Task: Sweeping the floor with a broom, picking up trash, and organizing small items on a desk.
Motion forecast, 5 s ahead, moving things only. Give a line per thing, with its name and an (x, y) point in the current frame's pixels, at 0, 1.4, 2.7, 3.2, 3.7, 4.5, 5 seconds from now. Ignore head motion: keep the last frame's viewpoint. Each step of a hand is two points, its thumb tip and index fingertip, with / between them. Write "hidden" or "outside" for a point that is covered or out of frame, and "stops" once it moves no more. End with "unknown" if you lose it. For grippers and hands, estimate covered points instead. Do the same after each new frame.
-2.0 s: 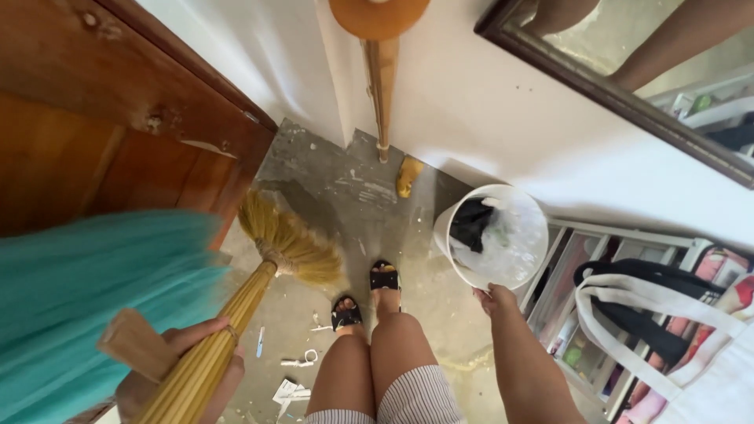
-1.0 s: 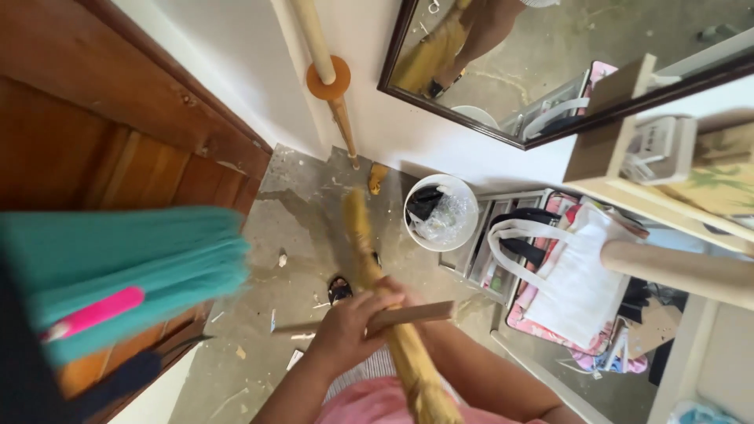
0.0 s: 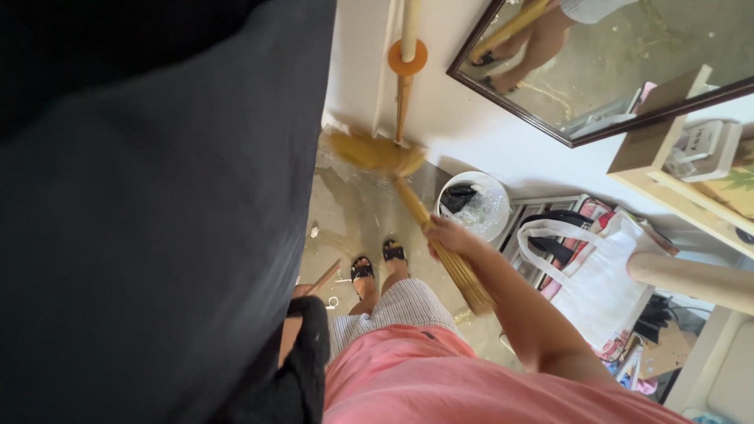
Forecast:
yellow straw broom: (406, 194) (411, 227) (393, 384) (539, 395) (520, 390) outside outside
flat wooden stick: (318, 283) (373, 412) outside outside outside outside outside
crumpled yellow scrap: (413, 163) (413, 163) (288, 308) (282, 275) stops
left hand: (317, 294)/(318, 290) (381, 392)/(380, 379) outside outside outside outside outside
right hand: (425, 230)/(431, 215) (442, 241)/(440, 241) (446, 411)/(446, 419) (521, 413)/(520, 414) (502, 402)/(501, 408) outside outside

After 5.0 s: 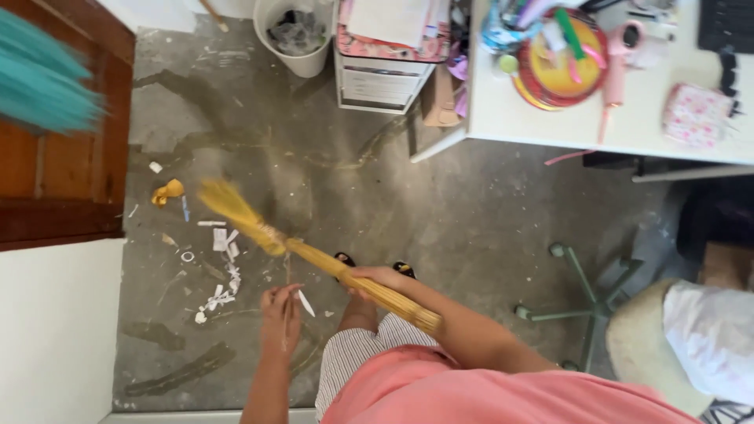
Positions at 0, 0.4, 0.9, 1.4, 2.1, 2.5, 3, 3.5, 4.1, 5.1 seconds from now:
yellow straw broom: (304, 252) (527, 269) (551, 259) (307, 305) outside (276, 375) outside (218, 415) (213, 380) (195, 409)
flat wooden stick: (286, 306) (357, 312) (358, 372) outside outside outside outside outside (251, 414) outside
white paper scraps: (225, 271) (225, 271) (225, 271) (225, 271) (225, 271) (225, 271) (188, 304) (208, 261) stops
left hand: (296, 296)/(301, 287) (366, 298)/(368, 291) (360, 362)/(361, 353) outside outside outside outside (248, 411)/(266, 410) (248, 395)/(260, 389) (220, 409)/(237, 399)
right hand: (348, 272)/(341, 283) (574, 346)/(575, 343) (541, 290)/(539, 293) (345, 315)/(352, 319) (427, 414)/(426, 415) (313, 359)/(317, 364) outside (293, 346)/(296, 338) (302, 287)/(303, 282) (291, 281)/(291, 278)

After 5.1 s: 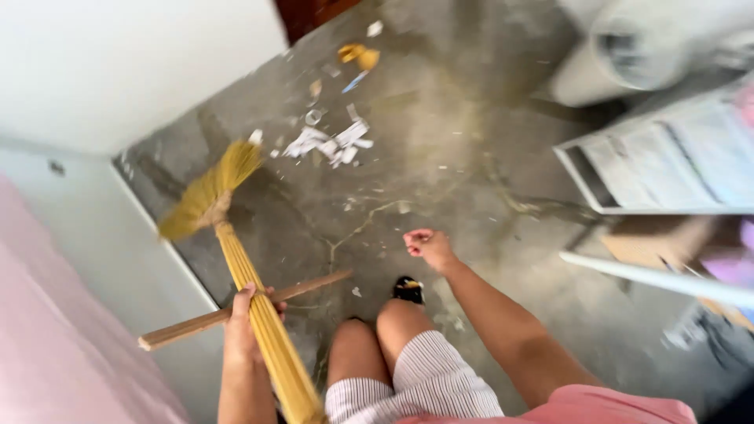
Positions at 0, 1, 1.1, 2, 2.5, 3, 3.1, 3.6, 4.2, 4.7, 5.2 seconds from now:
yellow straw broom: (233, 253) (710, 232) outside outside (636, 84) (618, 60) (600, 71) (616, 49) (665, 33) (658, 43) (706, 1)
flat wooden stick: (242, 311) (696, 301) (748, 301) hidden hidden outside outside outside outside outside outside
left hand: (254, 283)/(274, 291) (730, 271)/(682, 274) outside/(731, 281) outside (691, 155)/(645, 184) (672, 50)/(555, 34) (635, 65)/(539, 49) (647, 44)/(566, 39) (692, 30)/(618, 29) (683, 37)/(615, 37) outside
right hand: (405, 238)/(404, 235) outside outside outside outside outside outside outside outside/(752, 193) outside/(752, 180) outside

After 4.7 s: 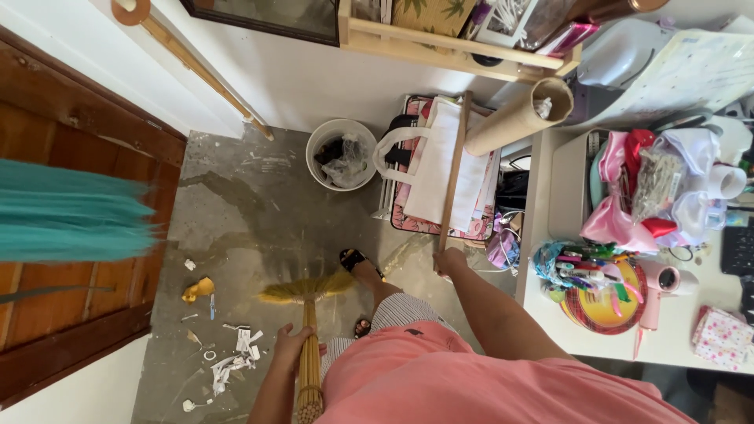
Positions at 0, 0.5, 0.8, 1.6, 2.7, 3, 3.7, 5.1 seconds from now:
yellow straw broom: (310, 318) (304, 308) (280, 258) (221, 180) (292, 213) (299, 213) (343, 191) (260, 213)
white plastic trash bin: (343, 154) (343, 154) (343, 154) (343, 154) (343, 154) (343, 154) (233, 149) (346, 158)
flat wooden stick: (454, 177) (455, 169) (439, 171) stops
left hand: (312, 327)/(291, 325) (306, 311)/(292, 307) (291, 257)/(272, 258) (315, 349)/(318, 353) (284, 206)/(282, 210) (322, 174)/(315, 181) (242, 203)/(233, 197) (325, 187)/(317, 188)
right hand: (432, 253)/(440, 262) (404, 241)/(415, 231) (298, 290)/(303, 308) (245, 186)/(246, 196) (327, 237)/(336, 251) (360, 269)/(362, 281) (370, 268)/(374, 261) (323, 287)/(328, 270)

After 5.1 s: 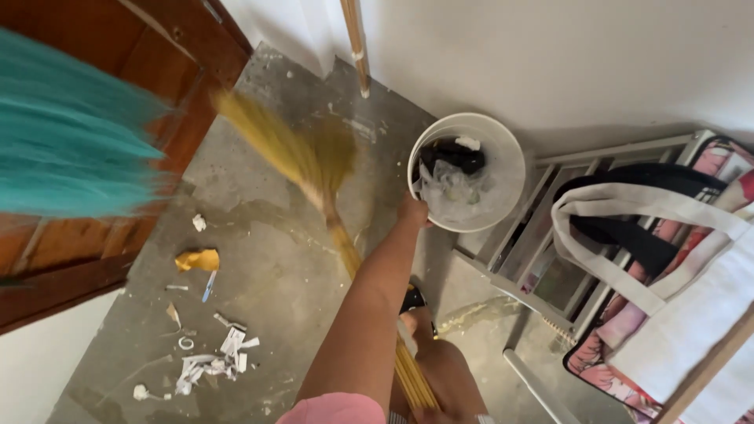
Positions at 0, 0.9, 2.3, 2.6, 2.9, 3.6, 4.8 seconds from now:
yellow straw broom: (336, 230) (249, 347) (195, 394) outside outside outside outside
white plastic trash bin: (467, 172) (448, 185) stops
crumpled yellow scrap: (198, 259) hidden outside (174, 350) stops
white paper scraps: (216, 360) (172, 409) outside (189, 347) stops
left hand: (420, 201)/(407, 194) outside outside outside outside outside outside
right hand: (401, 420)/(413, 376) outside outside outside outside outside outside

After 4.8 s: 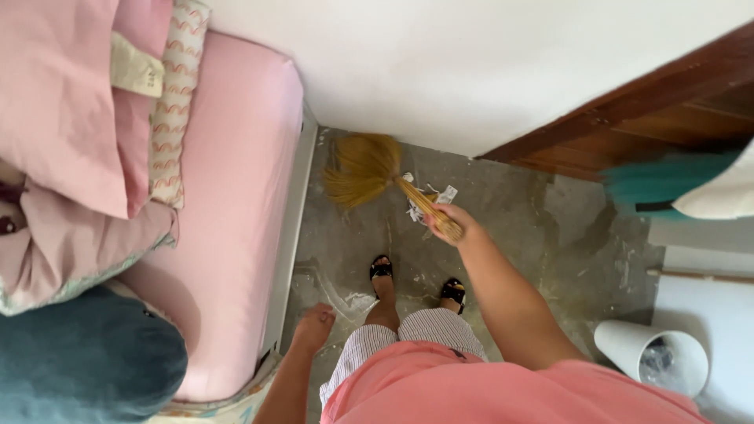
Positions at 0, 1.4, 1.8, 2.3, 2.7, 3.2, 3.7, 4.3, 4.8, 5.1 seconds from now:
yellow straw broom: (398, 184) (457, 169) (461, 152) (465, 149) (465, 149) (465, 149) hidden hidden hidden hidden
left hand: (330, 313)/(331, 310) (389, 290)/(385, 284) (416, 271)/(412, 267) (446, 204)/(439, 200) (465, 182)/(465, 181) (493, 348)/(492, 345) outside outside outside outside
right hand: (429, 205)/(422, 208) (514, 150)/(523, 152) (539, 89)/(534, 94) (553, 99)/(583, 71) (527, 207)/(526, 204) outside outside outside outside outside

